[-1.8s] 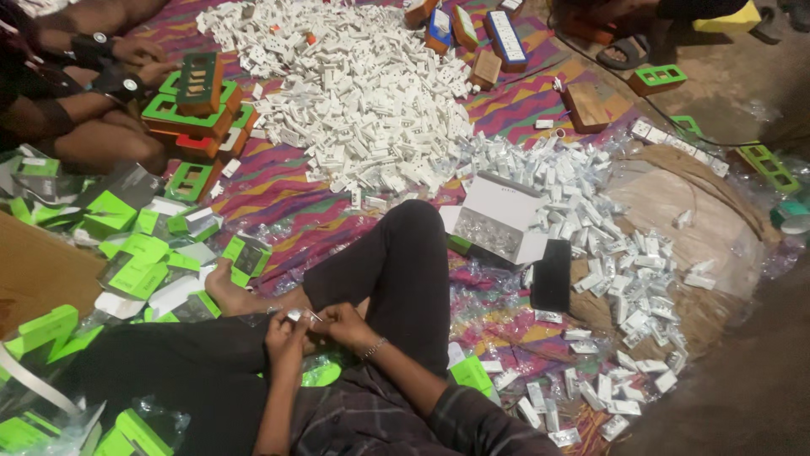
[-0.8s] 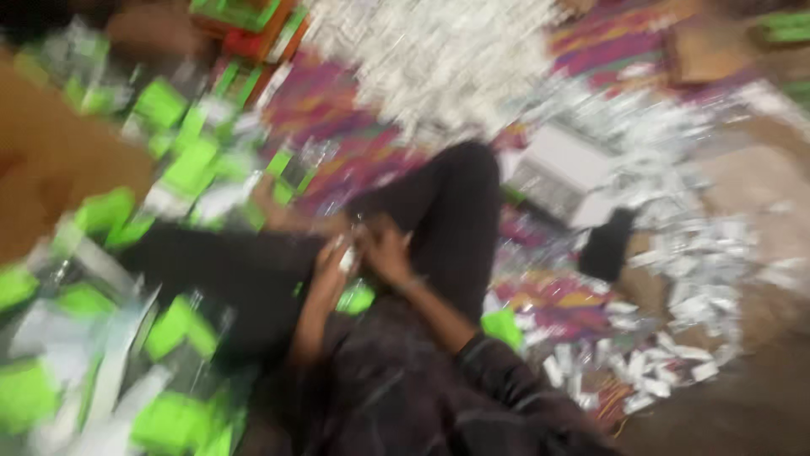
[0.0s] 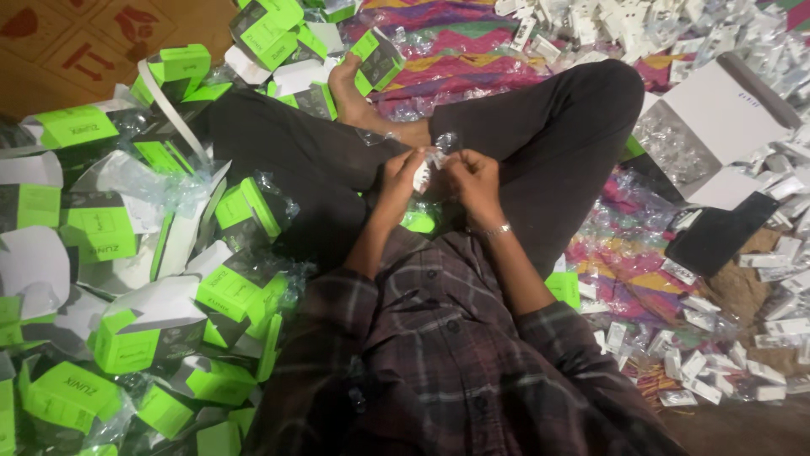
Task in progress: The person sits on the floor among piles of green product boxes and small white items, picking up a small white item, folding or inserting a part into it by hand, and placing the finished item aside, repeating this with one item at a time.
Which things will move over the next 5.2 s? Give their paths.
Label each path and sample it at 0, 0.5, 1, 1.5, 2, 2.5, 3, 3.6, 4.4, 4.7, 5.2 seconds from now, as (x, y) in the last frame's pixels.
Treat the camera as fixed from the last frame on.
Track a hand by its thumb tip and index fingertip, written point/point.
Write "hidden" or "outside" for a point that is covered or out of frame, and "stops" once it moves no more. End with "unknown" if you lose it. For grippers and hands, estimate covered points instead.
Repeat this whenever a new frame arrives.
small white switch module: (421, 176) (423, 175) (405, 156) (418, 144) (426, 143) (422, 145) (418, 153) (439, 181) hidden hidden hidden
small white switch module: hidden hidden hidden hidden hidden hidden hidden hidden hidden (685, 278) (654, 172)
clear plastic wrapper: (442, 151) (443, 144) (395, 141) (409, 134) (417, 135) (416, 137) (405, 140) (411, 155) (418, 159) (417, 159) hidden
left hand: (417, 152)/(433, 156) (426, 152)/(428, 161) (392, 143)/(394, 143) (407, 133)/(404, 134) (412, 137)/(409, 133) (417, 148)/(416, 137) (411, 144)/(406, 131) (398, 139)/(398, 133) (418, 167)/(412, 165) (412, 165)/(409, 163) (471, 182)/(468, 164)
right hand: (448, 160)/(446, 170) (687, 176)/(692, 185) (398, 170)/(419, 136) (410, 150)/(416, 141) (423, 148)/(418, 144) (436, 149)/(430, 151) (426, 159)/(423, 166) (447, 155)/(445, 163) (677, 290)/(695, 297) (669, 266)/(700, 292) (661, 182)/(668, 193)

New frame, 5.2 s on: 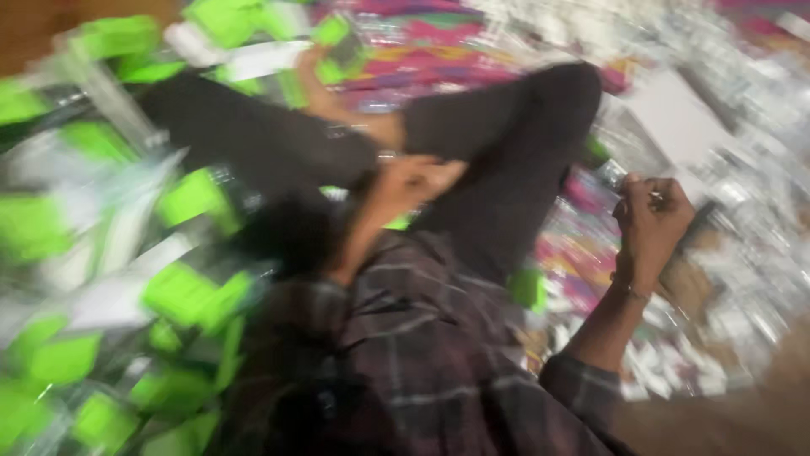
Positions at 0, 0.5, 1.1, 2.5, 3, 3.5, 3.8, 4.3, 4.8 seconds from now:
small white switch module: (616, 175) (395, 133) (393, 132) (401, 143) (400, 145) (398, 142) (397, 147) (398, 139) (411, 151)
small thin screwdriver: hidden hidden hidden hidden hidden hidden hidden (416, 141) (450, 133)
left hand: (442, 181)/(439, 162) (388, 126)/(397, 119) (396, 131)/(405, 130) (403, 149)/(405, 145) (402, 152)/(399, 141) (402, 150)/(398, 143) (395, 147)/(393, 142) (390, 133)/(398, 124) (419, 153)/(419, 134)
right hand: (623, 184)/(628, 195) (419, 166)/(412, 138) (410, 156)/(405, 141) (404, 162)/(408, 159) (405, 162)/(411, 165) (407, 158)/(414, 163) (406, 157)/(415, 158) (402, 152)/(404, 152) (435, 130)/(426, 145)

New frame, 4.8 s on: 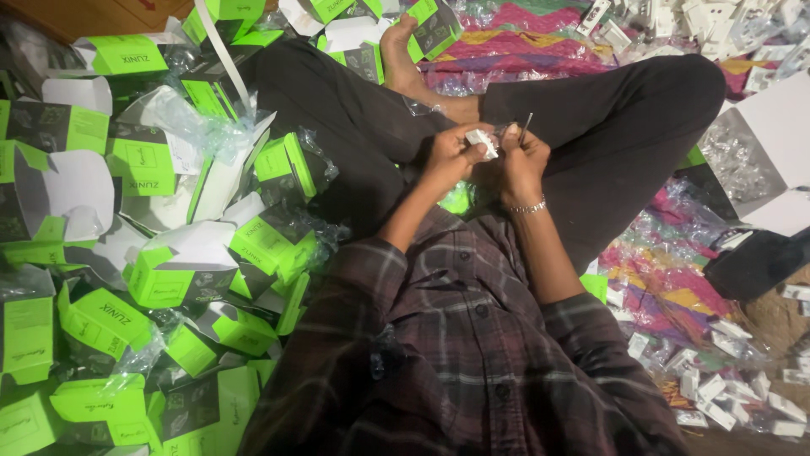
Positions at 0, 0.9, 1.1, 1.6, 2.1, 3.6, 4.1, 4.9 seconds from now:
small white switch module: (481, 142) (468, 157) (481, 148) (438, 133) (456, 152) hidden hidden hidden
small thin screwdriver: (525, 128) (521, 122) (535, 121) (459, 135) (478, 145) hidden hidden hidden
clear plastic wrapper: hidden (488, 141) (500, 135) (448, 127) (463, 139) hidden (630, 195) hidden
left hand: (489, 145)/(492, 126) (476, 145)/(486, 131) (482, 152)/(495, 134) (447, 127)/(443, 103) (460, 130)/(470, 118) (599, 163)/(602, 111) (562, 208)/(578, 175) (560, 199)/(573, 176)
right hand: (510, 123)/(498, 137) (511, 121)/(507, 128) (523, 117)/(514, 128) (465, 155)/(466, 142) (464, 152)/(464, 145) (675, 216)/(671, 214) (584, 197)/(576, 196) (701, 308)/(735, 317)

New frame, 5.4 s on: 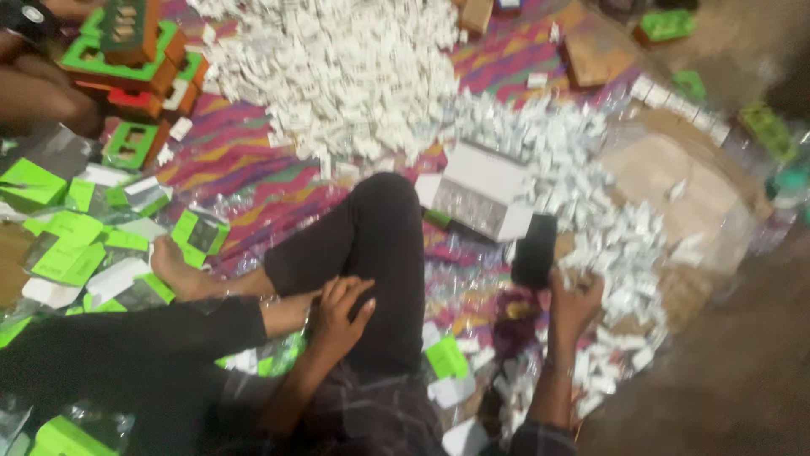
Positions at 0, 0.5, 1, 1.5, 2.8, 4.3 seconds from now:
small white switch module: hidden (302, 300) (267, 334) hidden (261, 292) (264, 302)
small thin screwdriver: hidden hidden (272, 323) (270, 328) hidden (286, 292)
left hand: (373, 301)/(371, 280) (283, 308)/(290, 286) (251, 303)/(259, 311) (297, 313)/(296, 315) (245, 270)/(240, 265) (243, 280)/(259, 281)
right hand: (554, 271)/(583, 269) (310, 314)/(325, 286) (278, 343)/(276, 324) (273, 347)/(275, 337) (292, 295)/(275, 286) (293, 300)/(287, 286)

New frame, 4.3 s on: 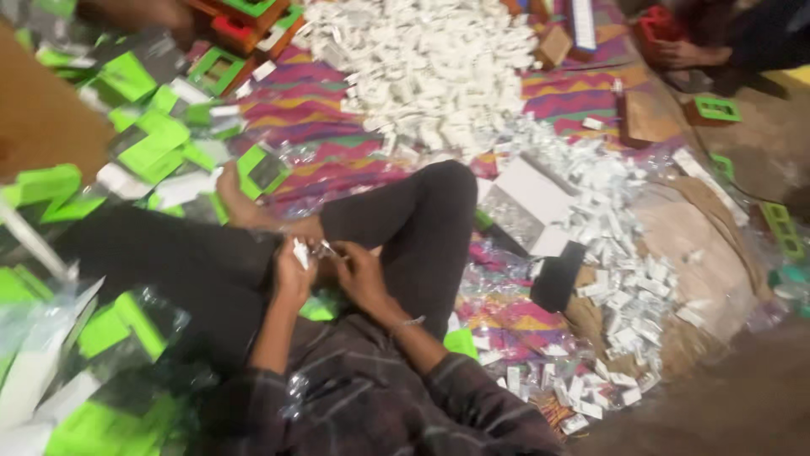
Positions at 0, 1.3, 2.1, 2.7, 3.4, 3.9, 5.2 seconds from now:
small white switch module: (301, 253) (301, 263) (305, 257) (302, 256) (305, 259) (316, 261) (323, 259)
left hand: (288, 228)/(302, 233) (298, 235)/(311, 239) (298, 230)/(311, 239) (296, 230)/(309, 238) (291, 225)/(305, 225) (303, 230)/(328, 235) (313, 235)/(330, 237)
right hand: (334, 258)/(332, 244) (308, 260)/(314, 266) (314, 252)/(316, 258) (313, 260)/(314, 259) (323, 248)/(321, 244) (329, 266)/(324, 255) (329, 261)/(338, 262)

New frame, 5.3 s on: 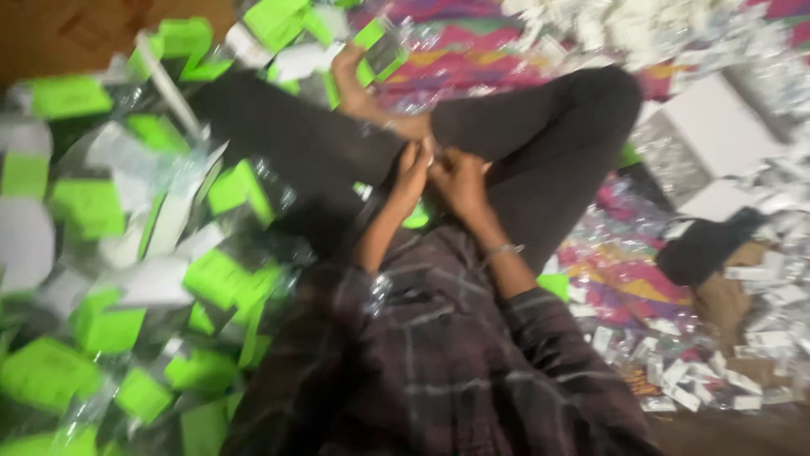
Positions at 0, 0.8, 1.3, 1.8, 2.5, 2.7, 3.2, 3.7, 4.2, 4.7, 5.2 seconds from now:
small white switch module: (428, 157) (420, 148) (433, 155) (431, 146) (421, 138) (414, 136) (419, 140) (414, 142) (404, 133) (399, 135) (425, 158)
small thin screwdriver: (438, 150) (446, 140) (452, 133) (455, 128) (442, 143) (438, 144) (447, 132) hidden hidden hidden (460, 126)
left hand: (432, 136)/(438, 142) (417, 140)/(428, 141) (422, 133)/(440, 133) (440, 140)/(446, 137) (429, 139)/(435, 133) (421, 140)/(427, 136) (425, 147)/(423, 135) (428, 146)/(420, 132) (407, 138)/(399, 116) (394, 125)/(387, 108) (430, 147)/(434, 138)
right hand: (434, 162)/(443, 164) (426, 155)/(433, 146) (449, 128)/(445, 142) (450, 126)/(445, 137) (434, 146)/(438, 136) (429, 150)/(433, 140) (436, 135)/(440, 133) (665, 159)/(688, 152) (411, 138)/(419, 130) (418, 131)/(414, 140) (455, 126)/(454, 127)

